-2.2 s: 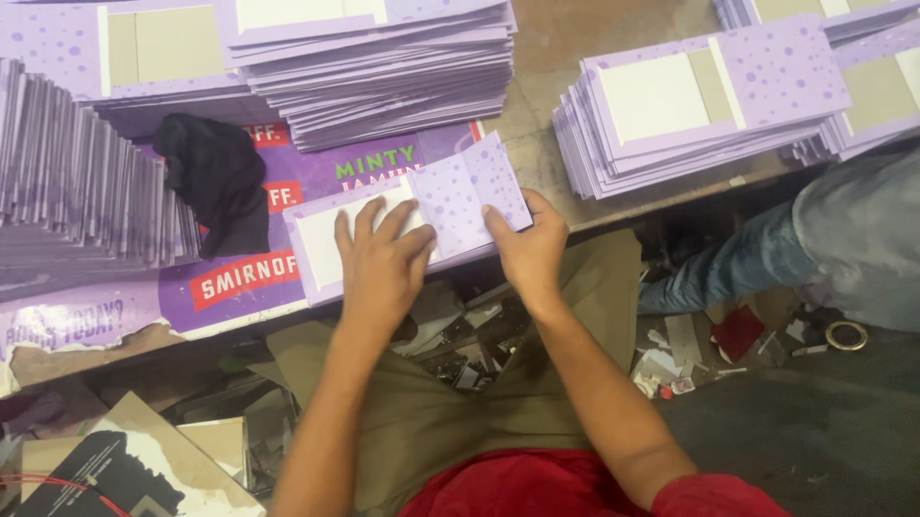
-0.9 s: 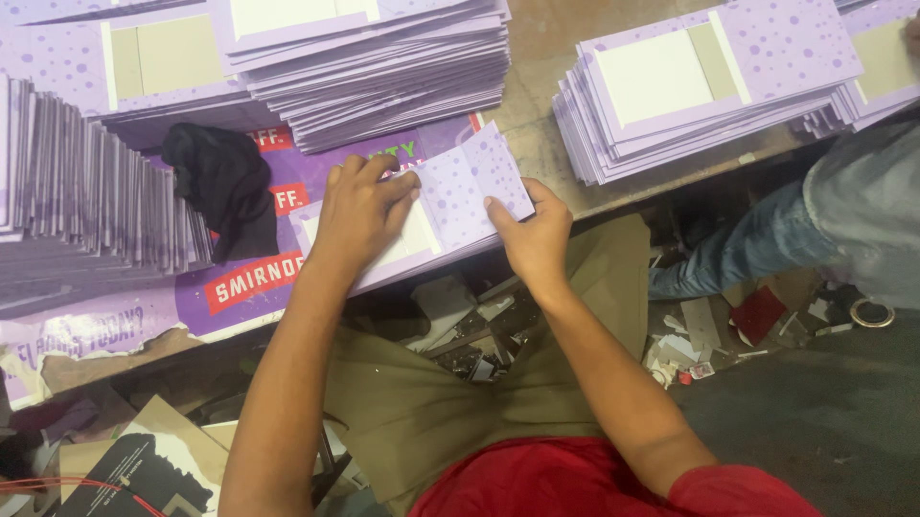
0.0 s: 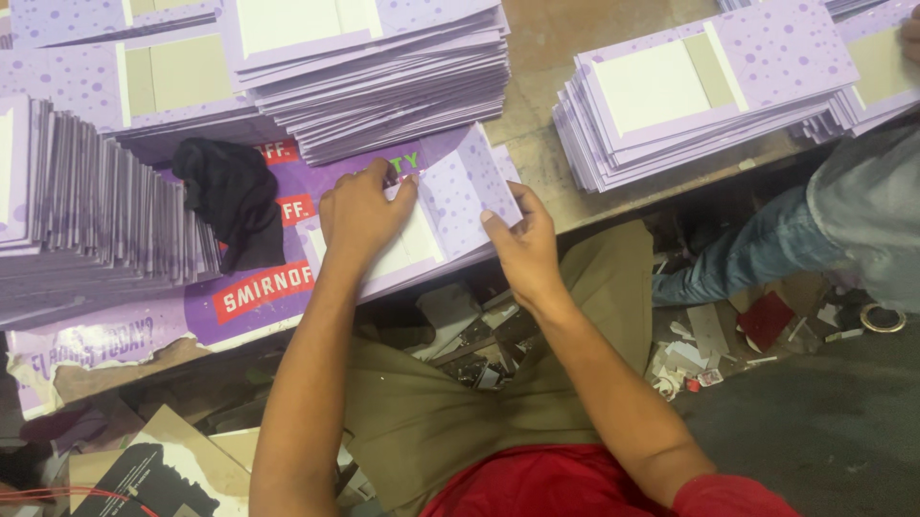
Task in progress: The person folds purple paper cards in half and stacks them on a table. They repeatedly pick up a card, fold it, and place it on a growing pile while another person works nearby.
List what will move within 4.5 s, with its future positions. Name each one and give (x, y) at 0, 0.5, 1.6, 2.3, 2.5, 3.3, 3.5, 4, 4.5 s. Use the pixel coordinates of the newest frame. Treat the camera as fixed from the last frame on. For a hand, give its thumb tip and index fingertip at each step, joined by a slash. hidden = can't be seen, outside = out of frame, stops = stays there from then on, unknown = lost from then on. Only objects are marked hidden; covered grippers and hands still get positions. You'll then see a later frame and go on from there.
purple dotted paper card: (417, 220) (408, 224) (420, 217) (411, 225) (411, 225) (410, 228) (413, 229) (402, 233) (403, 228)
left hand: (412, 182)/(391, 178) (405, 187)/(390, 182) (427, 193)/(407, 160) (458, 268)/(443, 202) (464, 262)/(454, 192) (461, 264)/(449, 195) (451, 239)/(434, 186) (410, 215)/(393, 176) (396, 210)/(392, 178)
right hand: (482, 217)/(492, 185) (433, 260)/(447, 208) (495, 200)/(476, 183) (487, 208)/(492, 171) (486, 201)/(506, 164) (494, 234)/(523, 184) (499, 238)/(526, 181) (435, 271)/(441, 214) (439, 259)/(444, 230)

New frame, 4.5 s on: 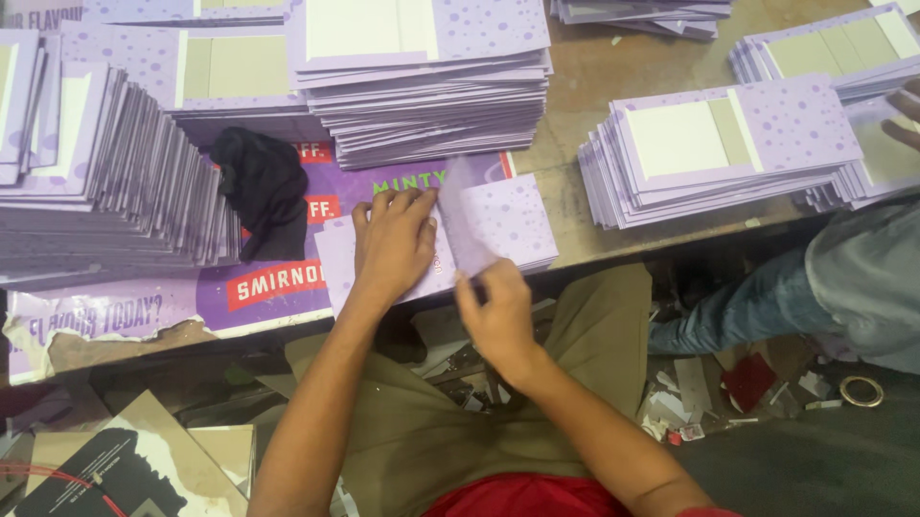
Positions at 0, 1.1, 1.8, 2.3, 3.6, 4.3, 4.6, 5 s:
purple dotted paper card: (431, 240) (427, 243) (434, 237) (479, 247) (403, 16) (424, 15) stops
purple dotted paper card: hidden hidden hidden (442, 224) (442, 224) (456, 238) (450, 243) (440, 243)
left hand: (425, 223)/(425, 193) (422, 231)/(426, 199) (443, 235)/(435, 202) (380, 311)/(408, 271) outside (489, 286)/(477, 186) (489, 286)/(477, 197) (485, 282)/(476, 208)
right hand: (463, 272)/(471, 247) (465, 264)/(478, 214) (520, 233)/(500, 222) (569, 245)/(549, 216) (472, 331)/(471, 316) (535, 247)/(557, 224) (531, 249)/(556, 230) (524, 243)/(546, 228)

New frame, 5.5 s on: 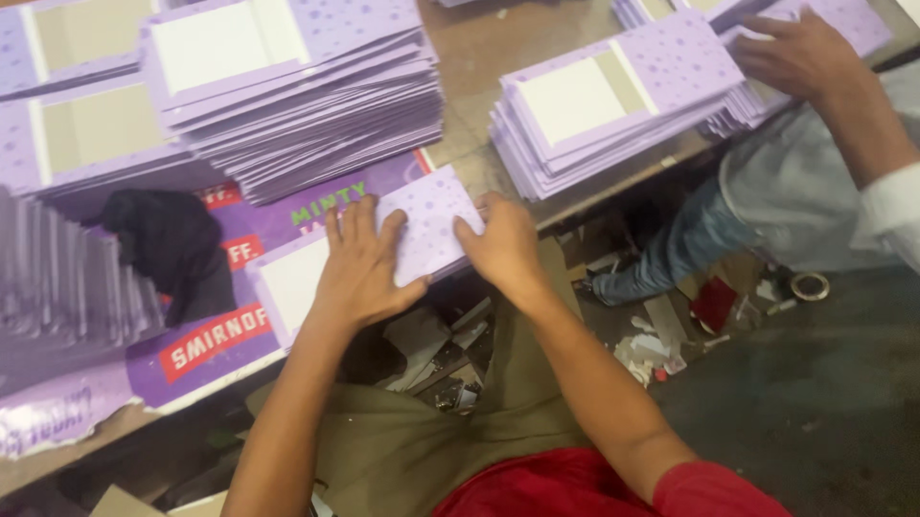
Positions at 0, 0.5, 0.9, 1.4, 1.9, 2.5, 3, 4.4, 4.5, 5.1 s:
purple dotted paper card: (368, 256) (364, 242) (366, 235) (365, 244) (362, 243) (357, 242) (357, 245) (352, 247) stops
left hand: (425, 280)/(396, 212) (421, 275)/(390, 207) (418, 276)/(385, 201) (430, 276)/(416, 208) (430, 273)/(416, 211) (429, 274)/(416, 211) (429, 271)/(400, 209) stops
right hand: (456, 221)/(476, 206) (434, 214)/(468, 195) (431, 211)/(461, 187) (427, 201)/(442, 180) (416, 194)/(438, 160) (429, 215)/(447, 183) (419, 204)/(446, 182) (399, 218)/(414, 170) (400, 221)/(415, 171) (414, 248)/(420, 192)

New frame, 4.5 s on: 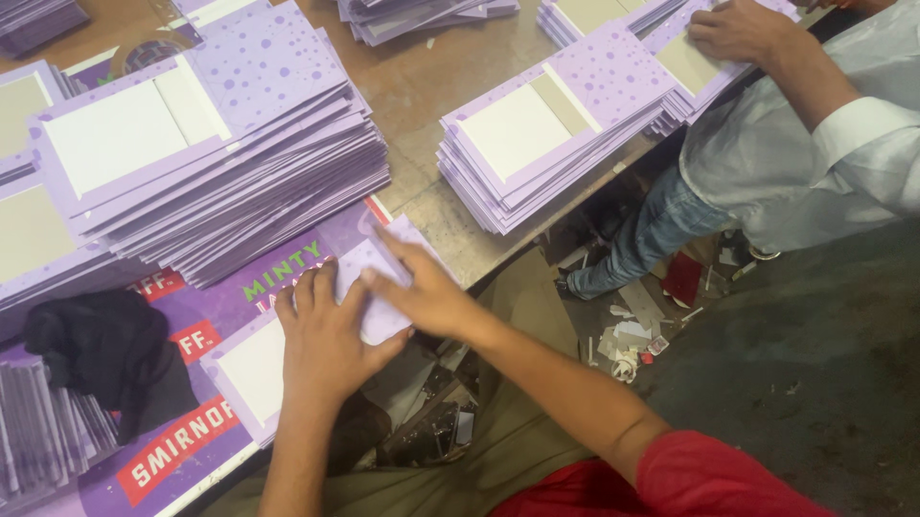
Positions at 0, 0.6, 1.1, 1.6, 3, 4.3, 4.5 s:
purple dotted paper card: (316, 330) (317, 337) (330, 329) (333, 329) (335, 326) (336, 341) (334, 322)
left hand: (403, 338)/(365, 273) (400, 337)/(367, 272) (342, 292)/(306, 259) (320, 292)/(275, 264) (313, 305)/(307, 281) (366, 378)/(367, 352) (388, 369)/(369, 319)
right hand: (364, 287)/(371, 228) (385, 311)/(381, 250) (425, 268)/(400, 246) (386, 311)/(383, 269) (343, 374)/(332, 306) (434, 254)/(396, 249) (410, 284)/(394, 265)

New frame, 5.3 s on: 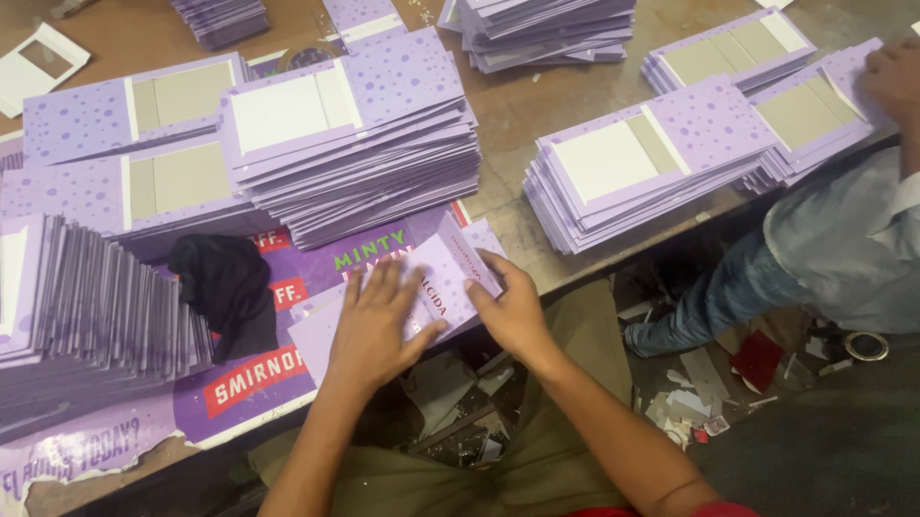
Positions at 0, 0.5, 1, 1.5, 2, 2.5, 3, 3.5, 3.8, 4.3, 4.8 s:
purple dotted paper card: (398, 306) (387, 302) (387, 305) (397, 302) (398, 306) (402, 302) (403, 296) (415, 291) (337, 275) (403, 297) (419, 295)
left hand: (441, 321)/(418, 266) (421, 320)/(406, 278) (416, 324)/(399, 284) (418, 305)/(387, 259) (417, 308)/(387, 262) (422, 303)/(389, 258) (421, 307)/(388, 265) (432, 344)/(404, 289) (358, 323)/(368, 302) (413, 333)/(399, 338) (366, 274)/(335, 250)
right hand: (464, 284)/(468, 250) (415, 342)/(413, 285) (431, 320)/(423, 271) (462, 284)/(453, 270) (464, 287)/(459, 270) (474, 283)/(466, 278) (470, 281)/(468, 263) (498, 276)/(493, 241) (425, 384)/(423, 290) (449, 361)/(418, 288) (435, 379)/(402, 281)

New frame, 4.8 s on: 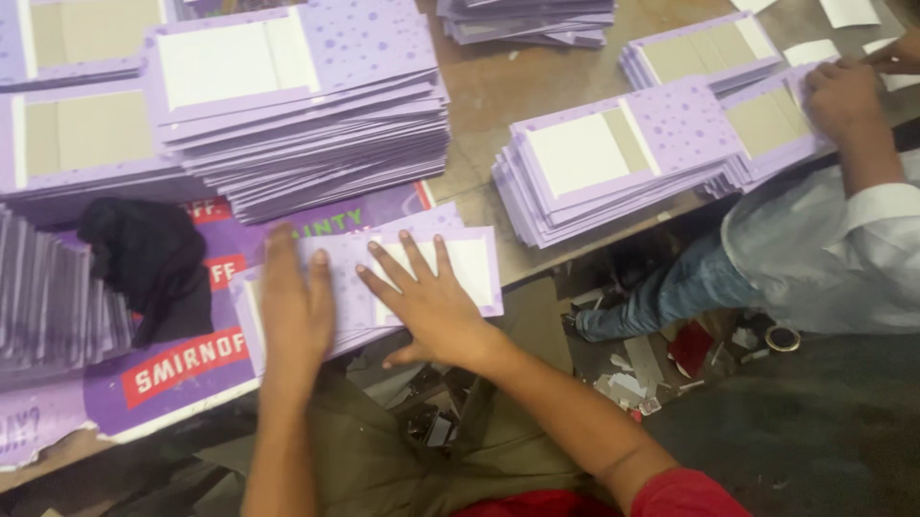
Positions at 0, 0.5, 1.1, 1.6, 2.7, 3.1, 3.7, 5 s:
purple dotted paper card: (377, 280) (368, 284) (361, 276) (372, 286) (364, 293) (359, 289) (360, 298) outside
left hand: (319, 255)/(285, 226) (346, 247)/(354, 211) (288, 237)/(274, 231) (340, 249)/(294, 239) (372, 279)/(353, 245) (337, 285)/(292, 255) (341, 297)/(277, 274) (342, 289)/(304, 265)
right hand: (389, 368)/(358, 264) (375, 367)/(374, 253) (384, 321)/(389, 233) (399, 325)/(385, 229) (399, 346)/(383, 299) (399, 345)/(381, 300) (407, 344)/(383, 311) outside

